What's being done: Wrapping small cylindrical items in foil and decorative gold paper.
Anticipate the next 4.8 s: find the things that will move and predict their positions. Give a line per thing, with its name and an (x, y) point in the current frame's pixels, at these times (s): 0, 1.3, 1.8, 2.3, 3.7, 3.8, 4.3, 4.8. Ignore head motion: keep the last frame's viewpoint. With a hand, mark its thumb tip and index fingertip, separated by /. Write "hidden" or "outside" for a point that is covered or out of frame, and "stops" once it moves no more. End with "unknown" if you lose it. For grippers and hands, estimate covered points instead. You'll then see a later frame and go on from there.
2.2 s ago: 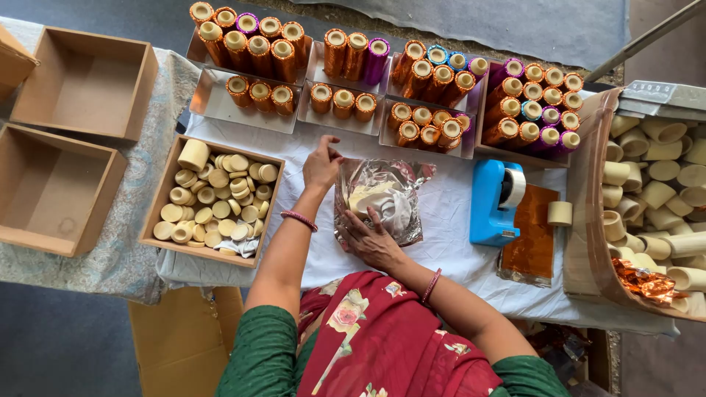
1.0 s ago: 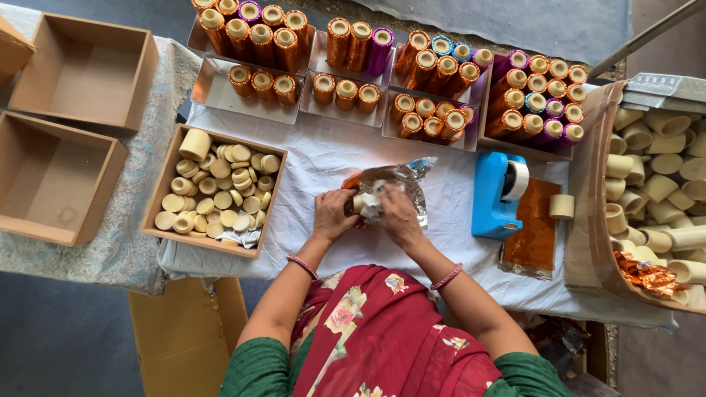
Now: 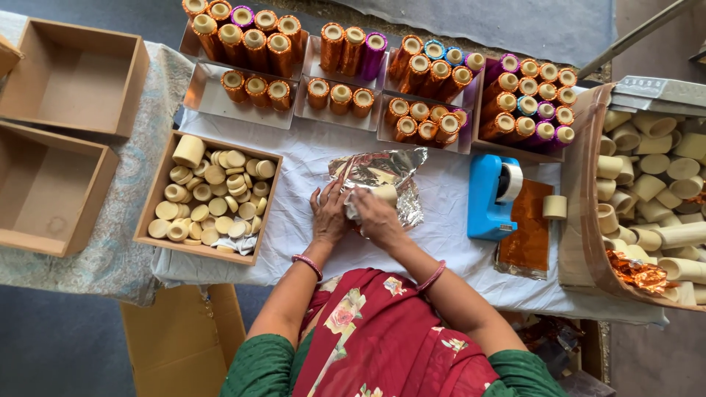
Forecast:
white wiping cloth: (355, 204) (369, 189) (385, 178) (390, 179) (392, 187) (392, 187) (388, 188) (396, 181)
small round cream cap: hidden hidden hidden hidden (272, 165) (272, 164) (351, 170) (351, 172)
left hand: (352, 208)/(348, 188) (360, 213)/(354, 187) (355, 211)/(355, 188) (355, 214)/(354, 188) (273, 174)/(266, 158) (273, 171)/(267, 156) (353, 171)/(349, 159) (384, 195)/(375, 182)
right hand: (364, 205)/(355, 194) (372, 202)/(366, 187) (385, 193)/(383, 183) (392, 194)/(386, 179) (383, 210)/(380, 182) (382, 210)/(380, 183) (377, 215)/(378, 184) (392, 198)/(392, 177)

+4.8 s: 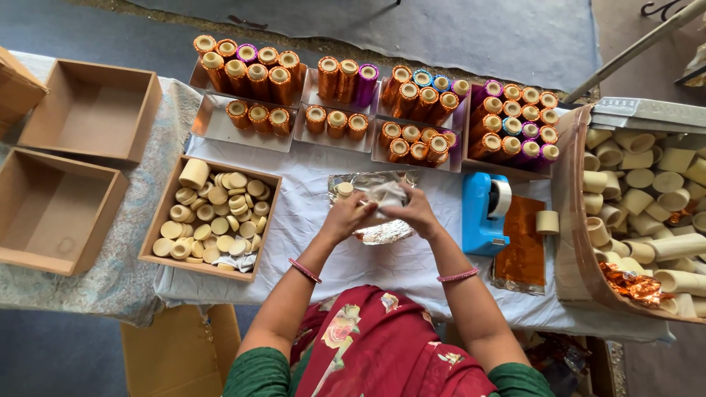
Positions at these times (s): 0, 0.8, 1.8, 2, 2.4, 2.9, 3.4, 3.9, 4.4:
cream cylindrical tube: (373, 206) hidden (373, 199) (374, 199) (368, 195) (366, 184) (362, 187) (372, 193) (371, 210)
white wiping cloth: (387, 195) (375, 186) (384, 196) (385, 196) (374, 195) (352, 202) (351, 211) (363, 202) (378, 192)
left hand: (377, 209)/(369, 198) (358, 190)/(369, 185) (374, 218)/(371, 188) (378, 213)/(373, 182) (375, 203)/(367, 176) (348, 182)/(359, 169) (345, 181)/(371, 185) (356, 184)/(375, 188) (358, 190)/(371, 181)
right hand: (384, 211)/(384, 192) (358, 218)/(366, 182) (385, 198)/(384, 179) (385, 197)/(381, 177) (380, 209)/(374, 193) (350, 234)/(354, 200) (353, 233)/(346, 215) (360, 229)/(353, 208) (359, 239)/(360, 201)

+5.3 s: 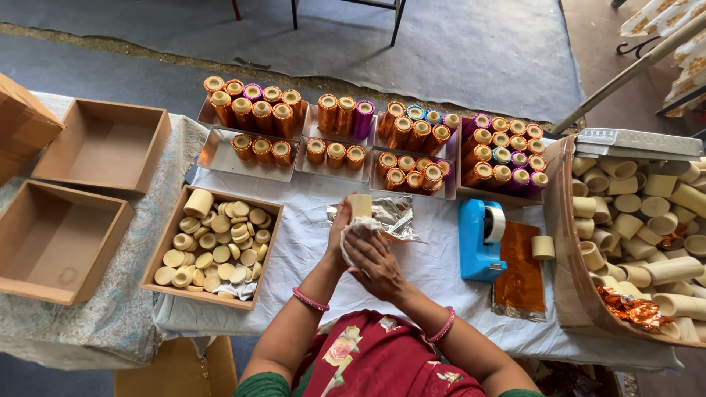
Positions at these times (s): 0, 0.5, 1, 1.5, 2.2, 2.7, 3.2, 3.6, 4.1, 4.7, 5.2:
cream cylindrical tube: (361, 211) (375, 231) (358, 209) (353, 207) (356, 209) (363, 211) (361, 203) (361, 200) (375, 216) (376, 218) (374, 239)
white wiping cloth: (357, 235) (372, 211) (349, 229) (352, 236) (374, 221) (382, 223) (384, 238) (374, 223) (388, 199) (382, 249) (378, 210)
left hand: (343, 202)/(354, 193) (388, 239)/(373, 212) (343, 207)/(351, 199) (333, 199)/(349, 188) (353, 201)/(349, 199) (355, 201)/(348, 193) (365, 207)/(336, 177) (362, 203)/(351, 185) (386, 224)/(370, 202) (385, 228)/(367, 197) (364, 214)/(378, 211)
right hand: (347, 269)/(345, 242) (383, 208)/(373, 200) (350, 257)/(355, 224) (350, 260)/(343, 244) (382, 224)/(377, 217) (392, 225)/(385, 207) (394, 225)/(385, 225) (363, 244)/(366, 223) (388, 207)/(382, 206) (389, 214)/(365, 214) (383, 215)/(378, 206)

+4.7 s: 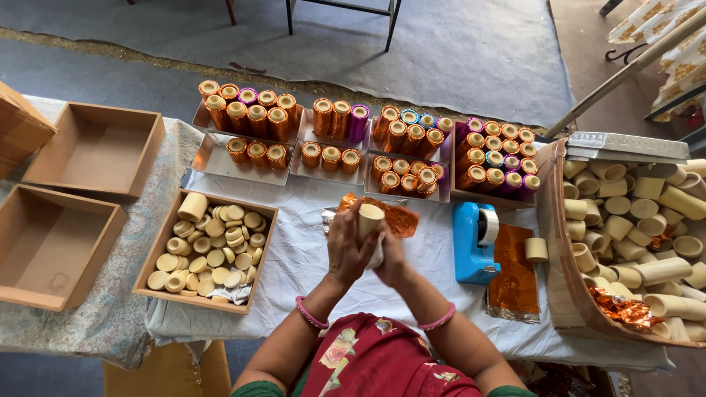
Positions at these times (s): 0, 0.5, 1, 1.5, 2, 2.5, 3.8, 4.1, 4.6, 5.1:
cream cylindrical tube: (370, 222) (368, 243) (387, 238) (343, 223) (373, 229) (374, 219) (371, 254) (369, 225) (375, 221) (380, 226)
white wiping cloth: (376, 253) (372, 214) (378, 216) (379, 254) (372, 231) (358, 236) (379, 221) (344, 252) (362, 240) (360, 240)
left hand: (379, 232)/(361, 201) (358, 218)/(372, 214) (398, 260)/(391, 219) (343, 207)/(341, 201) (360, 221)/(374, 219) (354, 213)/(369, 213) (372, 223)/(379, 217) (354, 212)/(376, 216) (354, 218)/(381, 221) (362, 219)/(382, 225)
right hand: (383, 217)/(359, 218) (377, 218)/(372, 210) (406, 202)/(362, 212) (369, 247)/(360, 238) (362, 246)/(370, 220) (349, 255)/(356, 225) (379, 215)/(374, 204) (343, 275)/(339, 260) (354, 263)/(348, 238) (362, 257)/(358, 242)

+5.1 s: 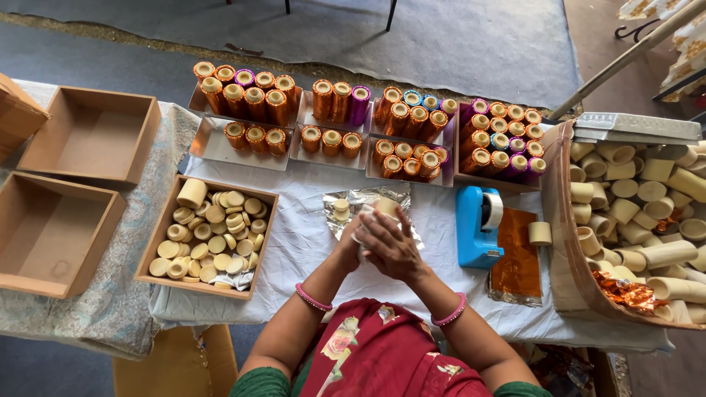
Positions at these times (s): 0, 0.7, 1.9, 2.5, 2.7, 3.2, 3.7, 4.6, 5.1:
cream cylindrical tube: (383, 213) (377, 210) (353, 224) (353, 224) (353, 224) (361, 224) (354, 225) (368, 228) (369, 231)
white wiping cloth: (363, 226) (448, 216) stops
small round cream cap: (341, 205) hidden (326, 194) (302, 189) (308, 200) (304, 213) stops
left hand: (364, 206)/(385, 211) (372, 209)/(358, 199) (347, 245)/(336, 225) (349, 243)/(336, 222) (350, 245)/(338, 224) (353, 248)/(337, 212) (348, 249)/(338, 205) (354, 243)/(360, 227) (354, 244)/(352, 238)
right hand: (365, 244)/(361, 229) (370, 229)/(379, 197) (324, 201)/(321, 187) (291, 194)/(294, 182) (317, 205)/(317, 186) (376, 241)/(364, 209) (362, 239)/(357, 215) (377, 240)/(380, 234) (380, 236)/(378, 222)

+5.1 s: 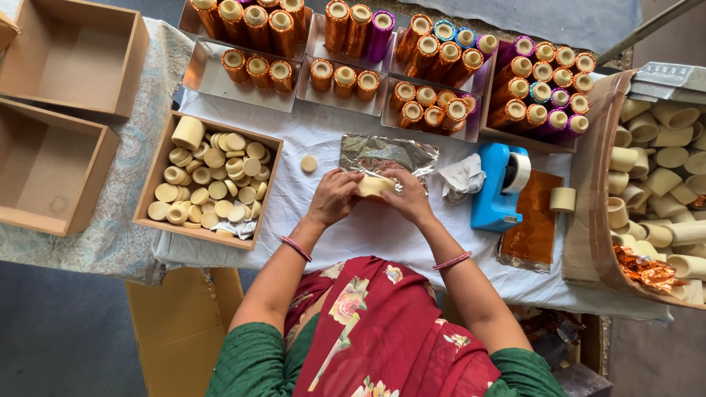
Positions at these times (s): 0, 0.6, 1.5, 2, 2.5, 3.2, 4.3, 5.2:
cream cylindrical tube: (375, 186) (382, 190) (388, 179) (382, 175) (374, 177) (392, 189) (384, 188) (383, 182)
silver and copper foil sheet: (387, 163) (389, 171) (388, 167) (388, 164) (387, 166) (388, 170) (386, 172) (382, 178)
left hand: (358, 197)/(357, 191) (354, 203)/(351, 199) (370, 182)/(367, 172) (373, 172)/(364, 163) (356, 159)/(354, 152) (375, 202)/(381, 180) (377, 207)/(376, 178) (376, 184)/(372, 172)
right hand: (386, 191)/(385, 175) (395, 204)/(393, 183) (407, 185)/(413, 178) (390, 189)/(388, 174) (390, 190)/(383, 158) (423, 184)/(424, 173) (388, 202)/(390, 177) (388, 191)/(389, 176)

